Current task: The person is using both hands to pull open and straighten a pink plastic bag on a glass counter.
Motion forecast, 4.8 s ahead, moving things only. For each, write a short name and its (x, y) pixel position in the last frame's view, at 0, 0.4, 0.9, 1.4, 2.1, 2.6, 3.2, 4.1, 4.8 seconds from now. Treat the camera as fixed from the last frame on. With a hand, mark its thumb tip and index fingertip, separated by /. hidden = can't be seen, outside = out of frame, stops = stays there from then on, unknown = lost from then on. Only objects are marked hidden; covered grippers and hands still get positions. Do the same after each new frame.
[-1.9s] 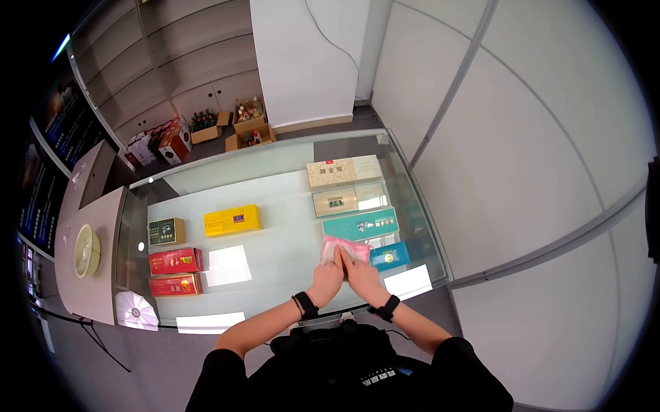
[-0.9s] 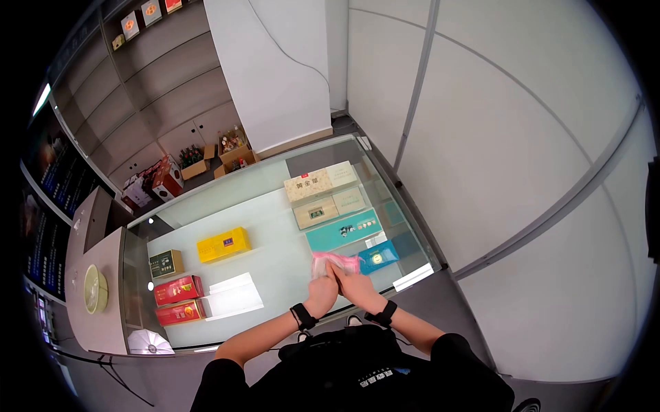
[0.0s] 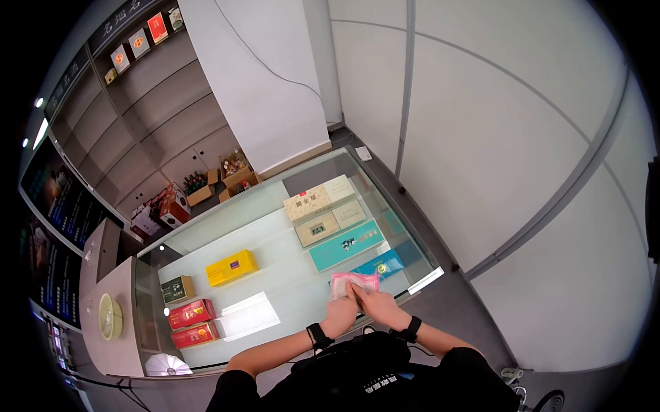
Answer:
pink and white cloth-like bundle: (354, 284) (354, 269) (351, 260) (347, 250) (339, 221) (330, 200) (324, 186) (317, 167) (320, 173)
left hand: (350, 304)/(346, 279) (349, 287)/(345, 262) (348, 277)/(343, 252) (343, 269)/(337, 244) (334, 233)/(329, 213) (328, 213)/(322, 197) (323, 199)/(316, 180) (313, 178)/(309, 164) (319, 183)/(313, 170)
right hand: (361, 300)/(355, 281) (357, 283)/(351, 262) (354, 273)/(350, 254) (350, 262)/(345, 245) (340, 229)/(336, 214) (331, 207)/(328, 195) (325, 189)/(322, 185) (316, 169)/(314, 167) (322, 176)/(318, 172)

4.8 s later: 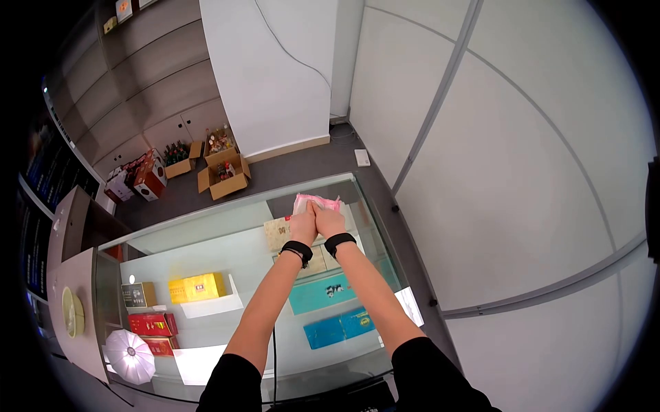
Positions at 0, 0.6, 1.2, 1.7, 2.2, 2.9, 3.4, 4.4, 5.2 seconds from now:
pink and white cloth-like bundle: (317, 204) (316, 179) (338, 239) (347, 286) (351, 329) (360, 346) (364, 339) (355, 306) (352, 286)
left hand: (312, 218)/(308, 198) (312, 190)/(308, 174) (326, 255)/(327, 231) (338, 301)/(339, 277) (340, 346)/(341, 323) (350, 365)/(352, 343) (354, 355)/(355, 331) (345, 322)/(346, 299) (345, 303)/(342, 278)
right hand: (318, 210)/(314, 201) (316, 182)/(314, 177) (334, 253)/(334, 232) (345, 300)/(343, 279) (354, 342)/(349, 324) (361, 360)/(360, 343) (365, 355)/(363, 335) (358, 321)/(354, 300) (350, 297)/(348, 277)

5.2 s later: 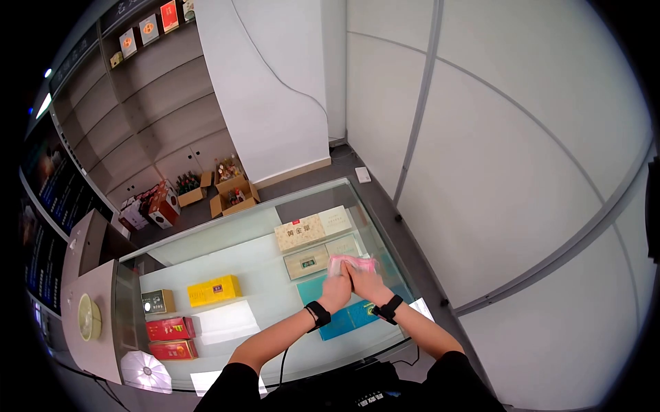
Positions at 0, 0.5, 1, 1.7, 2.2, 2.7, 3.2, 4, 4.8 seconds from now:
pink and white cloth-like bundle: (352, 266) (350, 263) (350, 261) (348, 250) (345, 251) (341, 249) (339, 241) (335, 239) (328, 204)
left hand: (347, 282)/(342, 259) (346, 280)/(341, 257) (346, 277)/(340, 254) (344, 268)/(339, 244) (338, 266)/(335, 244) (336, 267)/(332, 243) (332, 254)/(329, 234) (331, 254)/(327, 231) (323, 218)/(321, 199)
right hand: (351, 276)/(347, 258) (351, 274)/(346, 257) (351, 270)/(346, 254) (348, 259)/(344, 243) (343, 261)/(340, 245) (342, 261)/(341, 248) (339, 249)/(337, 235) (335, 246)/(332, 232) (327, 207)/(327, 205)

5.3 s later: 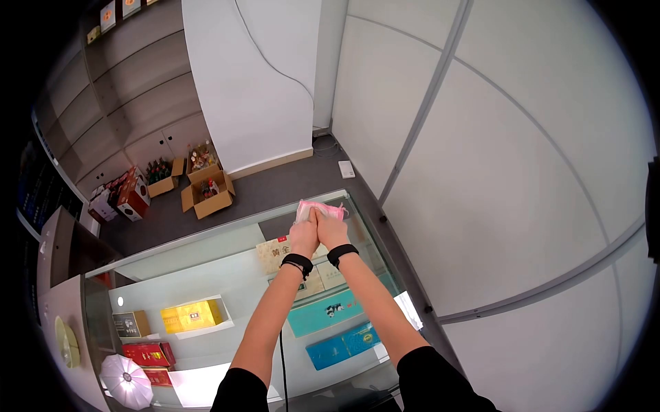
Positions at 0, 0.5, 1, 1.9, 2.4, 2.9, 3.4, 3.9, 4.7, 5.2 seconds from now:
pink and white cloth-like bundle: (321, 211) (319, 206) (317, 201) (324, 289) (352, 387) (330, 330) (289, 221) (285, 209) (325, 389) (311, 371)
left hand: (313, 227)/(310, 205) (312, 220)/(310, 201) (311, 216)/(308, 196) (314, 309)/(313, 284) (346, 410)/(343, 388) (330, 353)/(320, 327) (285, 240)/(281, 218) (282, 224)/(276, 206) (324, 409)/(315, 392) (305, 385)/(298, 364)
right hand: (321, 218)/(317, 207) (319, 213)/(316, 202) (316, 207)/(314, 198) (326, 307)/(321, 287) (362, 398)/(353, 386) (327, 341)/(325, 321) (287, 223)/(288, 224) (285, 212)/(283, 207) (334, 397)/(324, 382) (310, 381)/(304, 363)

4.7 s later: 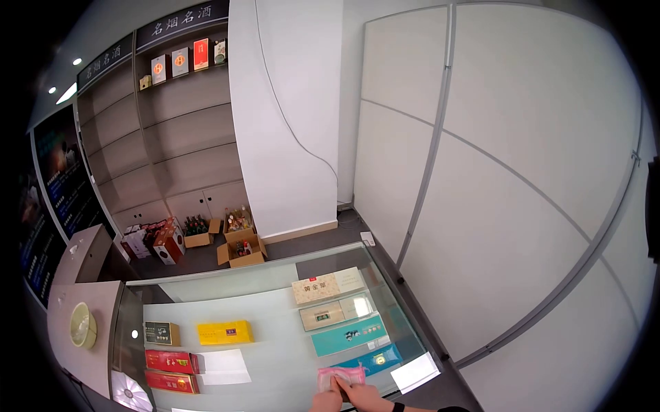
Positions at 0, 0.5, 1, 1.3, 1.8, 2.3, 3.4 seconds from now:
pink and white cloth-like bundle: (340, 378) (330, 367) (310, 297) (304, 270) (303, 289) (306, 373) (289, 293)
left hand: (338, 396)/(332, 377) (323, 379)/(320, 361) (301, 307)/(300, 291) (299, 279)/(296, 267) (300, 300)/(294, 284) (303, 387)/(299, 368) (285, 305)/(280, 287)
right hand: (348, 390)/(340, 374) (328, 375)/(325, 358) (305, 300)/(305, 293) (302, 272)/(301, 268) (304, 294)/(299, 286) (315, 386)/(303, 368) (287, 297)/(286, 289)

